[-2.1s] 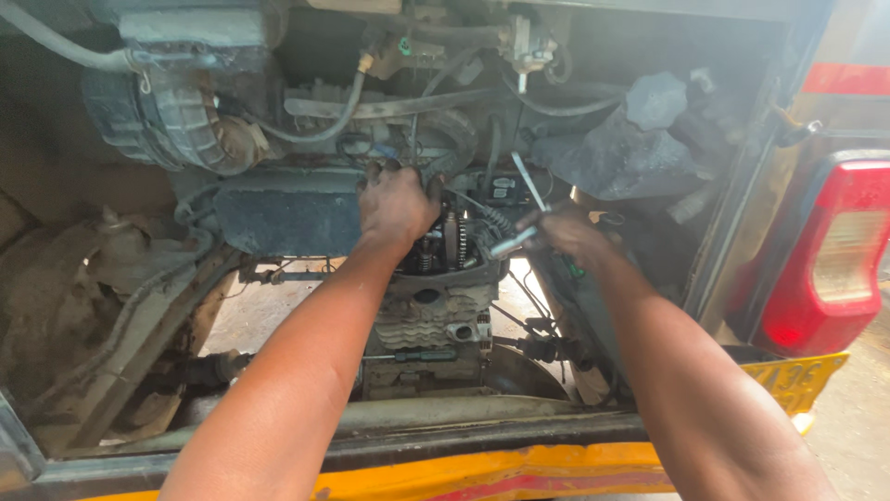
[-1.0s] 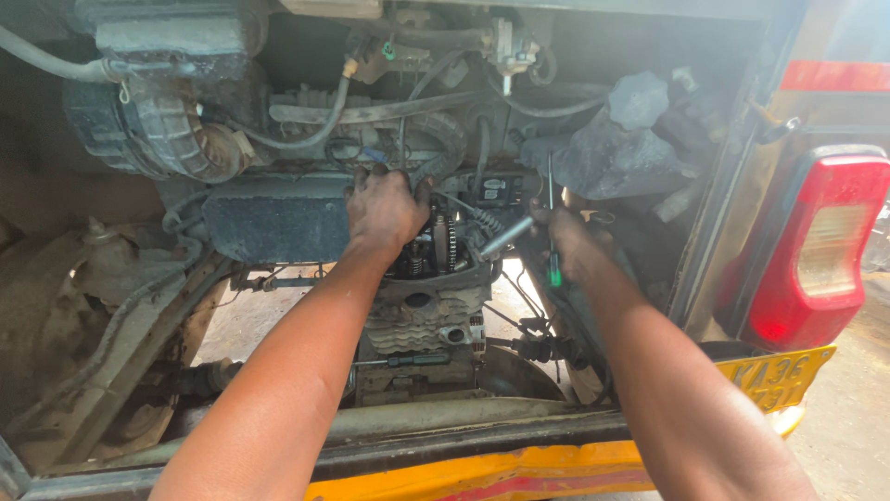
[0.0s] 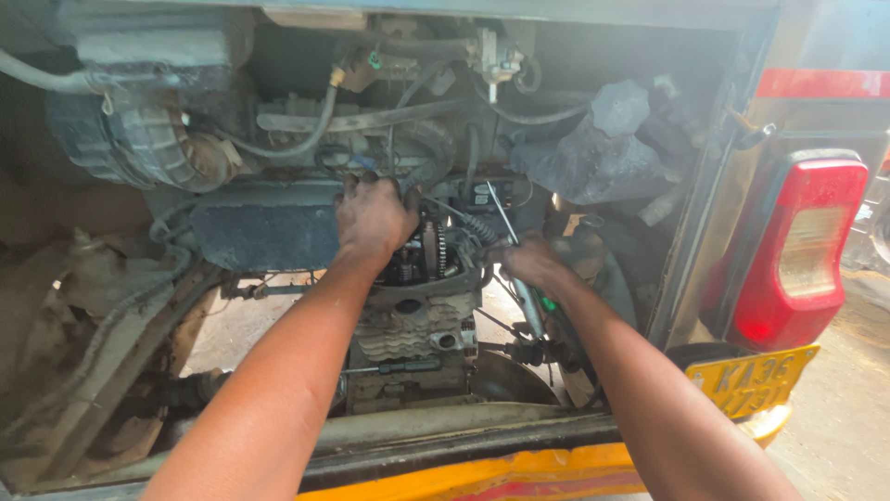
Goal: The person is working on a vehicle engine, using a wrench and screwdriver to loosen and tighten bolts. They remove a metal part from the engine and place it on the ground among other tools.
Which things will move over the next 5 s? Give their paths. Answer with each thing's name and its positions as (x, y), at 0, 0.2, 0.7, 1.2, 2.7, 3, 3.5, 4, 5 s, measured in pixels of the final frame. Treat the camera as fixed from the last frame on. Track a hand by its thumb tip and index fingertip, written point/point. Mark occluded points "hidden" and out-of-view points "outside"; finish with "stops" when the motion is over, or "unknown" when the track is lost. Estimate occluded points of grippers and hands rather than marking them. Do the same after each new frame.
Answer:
green-handled screwdriver: (517, 245) (514, 250) (508, 245) (509, 246) (552, 223) (582, 222) (621, 373) outside outside
silver tubular socket wrench: (526, 299) (518, 305) (513, 299) (506, 298) (542, 293) (556, 310) (637, 467) (588, 489) outside
small metal engine bolt part: hidden hidden hidden hidden (509, 245) (519, 254) (585, 417) hidden hidden
left hand: (419, 190)/(389, 192) (421, 191)/(391, 193) (416, 191)/(390, 194) (413, 194)/(388, 194) (420, 186)/(383, 183) (483, 255)/(468, 243) (564, 480)/(573, 465) outside outside
right hand: (480, 257)/(492, 259) (474, 258)/(483, 264) (477, 259)/(487, 268) (476, 256)/(488, 267) (526, 236)/(535, 230) (545, 242)/(550, 245) (584, 401)/(588, 402) outside outside

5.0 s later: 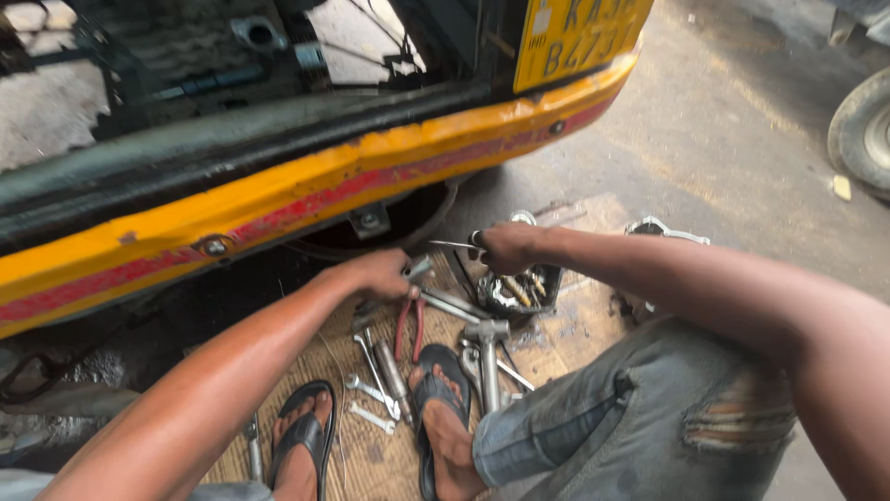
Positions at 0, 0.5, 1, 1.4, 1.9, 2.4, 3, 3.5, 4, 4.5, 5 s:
green-handled screwdriver: (473, 246) (459, 287) (370, 345) (400, 338) (344, 334) (179, 232) outside (33, 53) (72, 52) (68, 54) (66, 59)
silver tubular socket wrench: (417, 267) (413, 298) (416, 285) (419, 287) (391, 312) (229, 179) outside outside outside outside outside
steel hammer with metal handle: (488, 356) (488, 356) (488, 356) (490, 365) (488, 320) (428, 271) outside outside outside outside outside
left hand: (413, 298)/(405, 287) (434, 280)/(428, 283) (402, 259)/(417, 279) (422, 270)/(428, 304) (412, 316)/(406, 319) (296, 123)/(320, 167) outside outside outside outside outside
right hand: (488, 259)/(480, 259) (444, 282)/(440, 271) (464, 324)/(483, 331) (471, 355)/(494, 355) (465, 326)/(477, 329) (416, 294)/(395, 263) outside outside outside outside outside

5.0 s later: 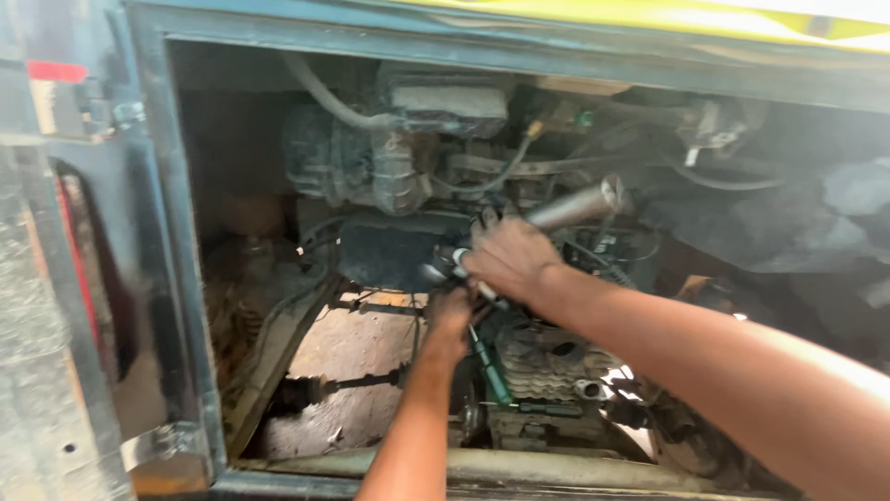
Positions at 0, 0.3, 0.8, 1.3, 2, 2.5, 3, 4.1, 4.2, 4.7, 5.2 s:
green-handled screwdriver: (481, 352) (473, 352) (476, 356) (472, 355) (471, 355) (434, 383) (313, 452) outside outside (488, 421) (561, 289)
silver tubular socket wrench: (487, 291) (472, 287) (475, 287) (471, 284) (472, 281) stops
steel hammer with metal handle: (508, 237) (495, 238) (499, 226) (492, 220) (494, 217) (506, 280) outside outside outside outside hidden
left hand: (474, 280)/(480, 285) (469, 283)/(473, 281) (471, 279)/(474, 279) (466, 285)/(470, 282) (471, 286)/(474, 281) (442, 300)/(447, 306) (391, 397)/(411, 404) outside outside (444, 370)/(463, 356) (433, 287)/(422, 281)
right hand: (480, 256)/(472, 250) (479, 259)/(475, 255) (472, 248)/(474, 247) (460, 245)/(465, 250) (483, 245)/(485, 248) (495, 306)/(483, 279) (481, 468)/(453, 427) outside outside (510, 447)/(494, 438) (566, 303)/(583, 285)

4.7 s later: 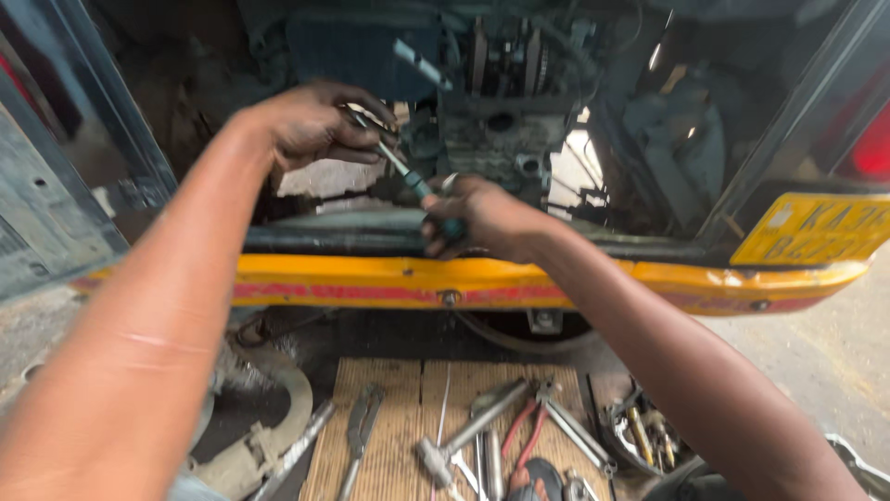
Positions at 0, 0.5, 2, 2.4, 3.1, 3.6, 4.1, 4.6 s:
green-handled screwdriver: (414, 182) (485, 39) (419, 38) (455, 16) (456, 23) (435, 59) (417, 91) hidden
silver tubular socket wrench: (421, 64) (421, 64) (415, 68) (418, 66) (418, 71) (410, 69) (427, 85) (408, 56)
left hand: (370, 136)/(391, 125) (378, 80)/(370, 79) (420, 45)/(398, 57) (419, 51)/(394, 60) (419, 65)/(409, 90) (426, 76)/(434, 101) (372, 135)/(359, 162) (401, 105)/(391, 49)
right hand: (430, 199)/(425, 203) (486, 51)/(511, 37) (418, 40)/(450, 36) (439, 6)/outside outside/(468, 12) (413, 52)/(418, 47) (377, 103)/(378, 93) (401, 112)/(409, 99)

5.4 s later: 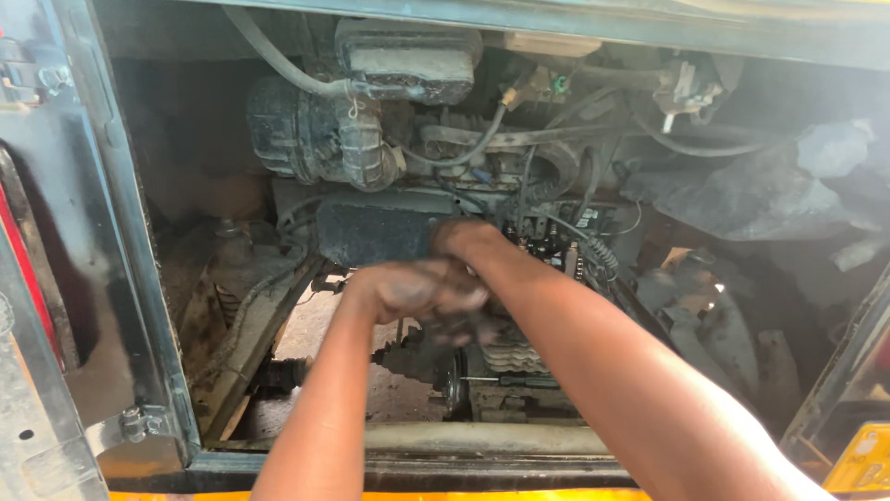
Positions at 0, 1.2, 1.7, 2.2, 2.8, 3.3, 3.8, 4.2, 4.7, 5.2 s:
green-handled screwdriver: hidden (428, 316) (536, 197) (555, 188) (531, 212) (533, 219) stops
left hand: (482, 303)/(491, 313) (437, 300)/(438, 322) (414, 255)/(406, 246) (469, 246)/(454, 256) (475, 250)/(456, 253) (484, 247)/(465, 245) (476, 248)/(457, 231) (483, 258)/(463, 240) (477, 250)/(462, 250) (491, 252)/(466, 221)
right hand: (449, 269)/(456, 258) (461, 313)/(451, 290) (508, 215)/(502, 194) (554, 194)/(566, 173) (536, 226)/(540, 204) (539, 232)/(545, 214) stops

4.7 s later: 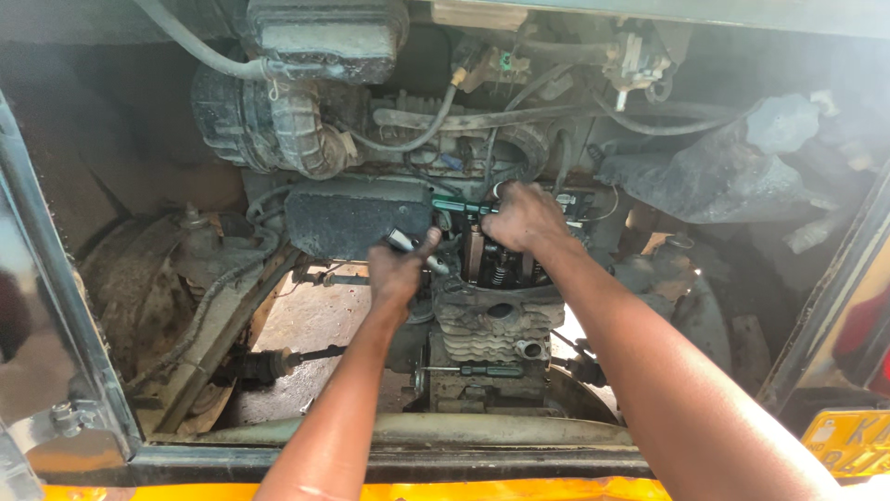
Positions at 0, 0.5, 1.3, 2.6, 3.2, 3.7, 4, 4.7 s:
left hand: (436, 240)/(422, 241) (445, 242)/(422, 211) (441, 248)/(428, 260) (442, 248)/(413, 244) (441, 244)/(419, 255) (448, 250)/(431, 228) (443, 242)/(415, 244) (434, 261)/(419, 250)

